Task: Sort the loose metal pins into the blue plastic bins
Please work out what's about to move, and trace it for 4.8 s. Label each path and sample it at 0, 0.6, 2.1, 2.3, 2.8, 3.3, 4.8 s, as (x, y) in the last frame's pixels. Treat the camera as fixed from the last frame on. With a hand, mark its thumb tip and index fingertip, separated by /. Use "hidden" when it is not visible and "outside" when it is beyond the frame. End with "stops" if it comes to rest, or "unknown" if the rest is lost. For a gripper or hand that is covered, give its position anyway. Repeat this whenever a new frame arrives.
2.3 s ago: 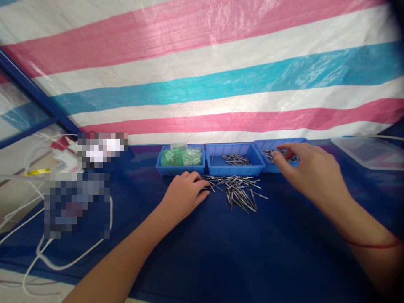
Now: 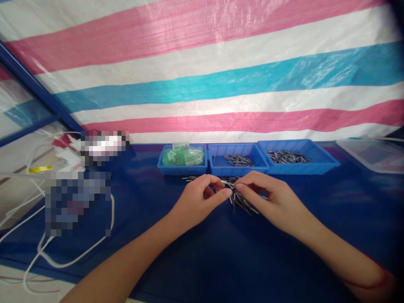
metal pin: (229, 183) (271, 153) hidden hidden hidden hidden hidden
metal pin: hidden (203, 190) (214, 205) (229, 200) (228, 195) (230, 187) hidden
left hand: (230, 192)/(223, 190) (196, 199)/(199, 188) (221, 200)/(226, 200) (231, 195)/(234, 194) (230, 189)/(232, 192) (226, 188)/(226, 185) (215, 190)/(213, 191)
right hand: (240, 185)/(236, 190) (273, 160)/(272, 160) (227, 207)/(229, 208) (224, 205)/(234, 216) (227, 198)/(225, 206) (232, 192)/(231, 192) (245, 182)/(242, 181)

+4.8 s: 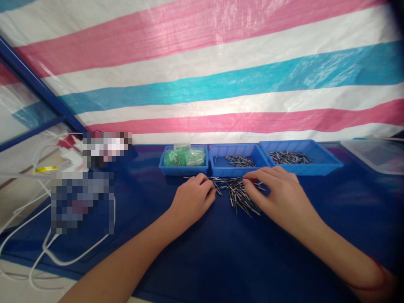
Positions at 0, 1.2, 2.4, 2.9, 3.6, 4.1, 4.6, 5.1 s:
metal pin: (217, 189) (228, 186) hidden hidden hidden hidden hidden hidden
metal pin: hidden hidden hidden hidden (225, 189) (229, 193) (228, 188) (252, 168)
left hand: (216, 190)/(214, 192) (224, 184)/(223, 184) (215, 193)/(216, 189) (214, 187)/(222, 178) (221, 186)/(225, 176) (228, 188)/(229, 188) (225, 187)/(228, 183) (229, 194)/(229, 190)
right hand: (246, 183)/(243, 182) (235, 191)/(230, 198) (268, 164)/(268, 158) (234, 197)/(229, 196) (232, 196)/(232, 202) (232, 198)/(228, 203) (229, 194)/(228, 194) (255, 172)/(260, 184)

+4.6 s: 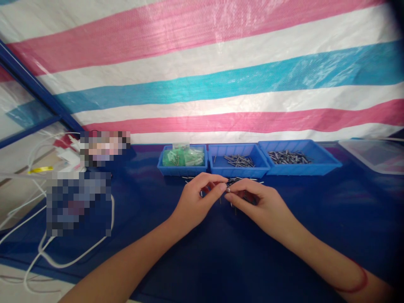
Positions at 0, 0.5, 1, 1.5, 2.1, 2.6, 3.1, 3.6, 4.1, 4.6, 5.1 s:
metal pin: (227, 189) (252, 168) hidden hidden hidden hidden hidden hidden hidden hidden hidden
metal pin: hidden hidden hidden hidden (230, 190) (223, 189) (258, 158) hidden hidden hidden hidden
metal pin: hidden hidden hidden hidden hidden hidden hidden (209, 201) (224, 202) (230, 195) (228, 189)
left hand: (224, 187)/(227, 184) (228, 195)/(228, 191) (217, 195)/(219, 193) (217, 194)/(218, 193) (230, 197)/(229, 196) (227, 193)/(224, 192) (222, 201)/(213, 192) (206, 207)/(201, 209) (217, 203)/(213, 207) (230, 195)/(225, 191) (225, 188)/(224, 186)
right hand: (229, 195)/(227, 195) (255, 173)/(260, 184) (301, 147)/(301, 144) (247, 181)/(244, 179) (235, 188)/(233, 189) (237, 190)/(233, 191) (265, 168)/(264, 170) (275, 161)/(278, 157) (228, 208)/(220, 201) (229, 199)/(226, 204) (231, 194)/(228, 197)

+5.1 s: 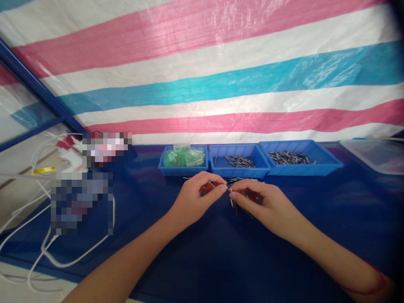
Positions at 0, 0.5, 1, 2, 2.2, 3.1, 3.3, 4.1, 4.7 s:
left hand: (226, 188)/(225, 186) (226, 193)/(226, 192) (199, 202)/(197, 190) (207, 190)/(214, 189) (225, 194)/(232, 191) (233, 201)/(228, 200) (230, 198)/(223, 197) (212, 193)/(213, 193) (216, 184)/(220, 180)
right hand: (231, 195)/(229, 197) (242, 186)/(242, 191) (290, 152)/(292, 145) (238, 191)/(233, 187) (233, 190)/(230, 192) (235, 195)/(230, 197) (235, 194)/(232, 197) (281, 157)/(281, 156) (236, 192)/(235, 187)

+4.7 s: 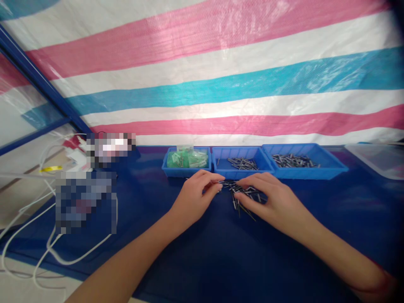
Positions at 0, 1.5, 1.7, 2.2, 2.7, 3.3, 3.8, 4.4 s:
metal pin: (222, 183) (258, 161) (294, 150) hidden hidden hidden hidden hidden
metal pin: hidden hidden hidden hidden (229, 187) (237, 197) (228, 193) hidden
left hand: (220, 185)/(224, 181) (227, 196)/(225, 186) (219, 197)/(219, 189) (222, 193)/(222, 195) (227, 187)/(227, 188) (241, 203)/(241, 205) (236, 198)/(227, 195) (221, 196)/(222, 192)
right hand: (240, 193)/(239, 188) (268, 171)/(266, 174) (299, 157)/(298, 161) (254, 181)/(252, 177) (237, 194)/(235, 198) (238, 196)/(238, 198) (238, 197)/(234, 199) (297, 157)/(295, 158)

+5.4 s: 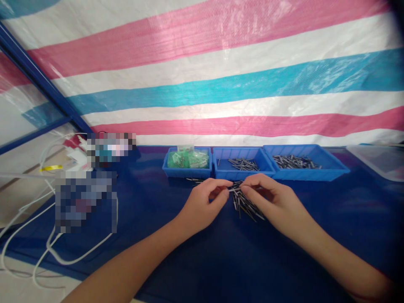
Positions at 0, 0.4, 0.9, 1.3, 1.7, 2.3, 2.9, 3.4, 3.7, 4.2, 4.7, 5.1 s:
metal pin: (234, 189) (237, 196) (229, 192) (276, 155) hidden hidden hidden hidden hidden hidden hidden hidden
metal pin: hidden hidden hidden hidden hidden hidden (232, 192) (234, 192) (232, 191) (262, 168) hidden hidden
left hand: (230, 193)/(234, 186) (240, 201)/(242, 203) (235, 196)/(232, 196) (226, 197)/(225, 187) (220, 194)/(221, 195) (212, 188)/(222, 181) (235, 196)/(232, 184) (231, 192)/(231, 192) (231, 191)/(231, 190) (231, 198)/(233, 190) (223, 196)/(224, 192) (224, 196)/(227, 187)
right hand: (243, 190)/(240, 192) (239, 192)/(238, 194) (239, 193)/(237, 195) (286, 161)/(286, 166) (274, 168)/(277, 164) (239, 197)/(235, 193) (234, 199)/(232, 209) (235, 197)/(229, 201) (238, 195)/(236, 197) (274, 170)/(273, 174) (283, 163)/(282, 158) (248, 187)/(245, 185)

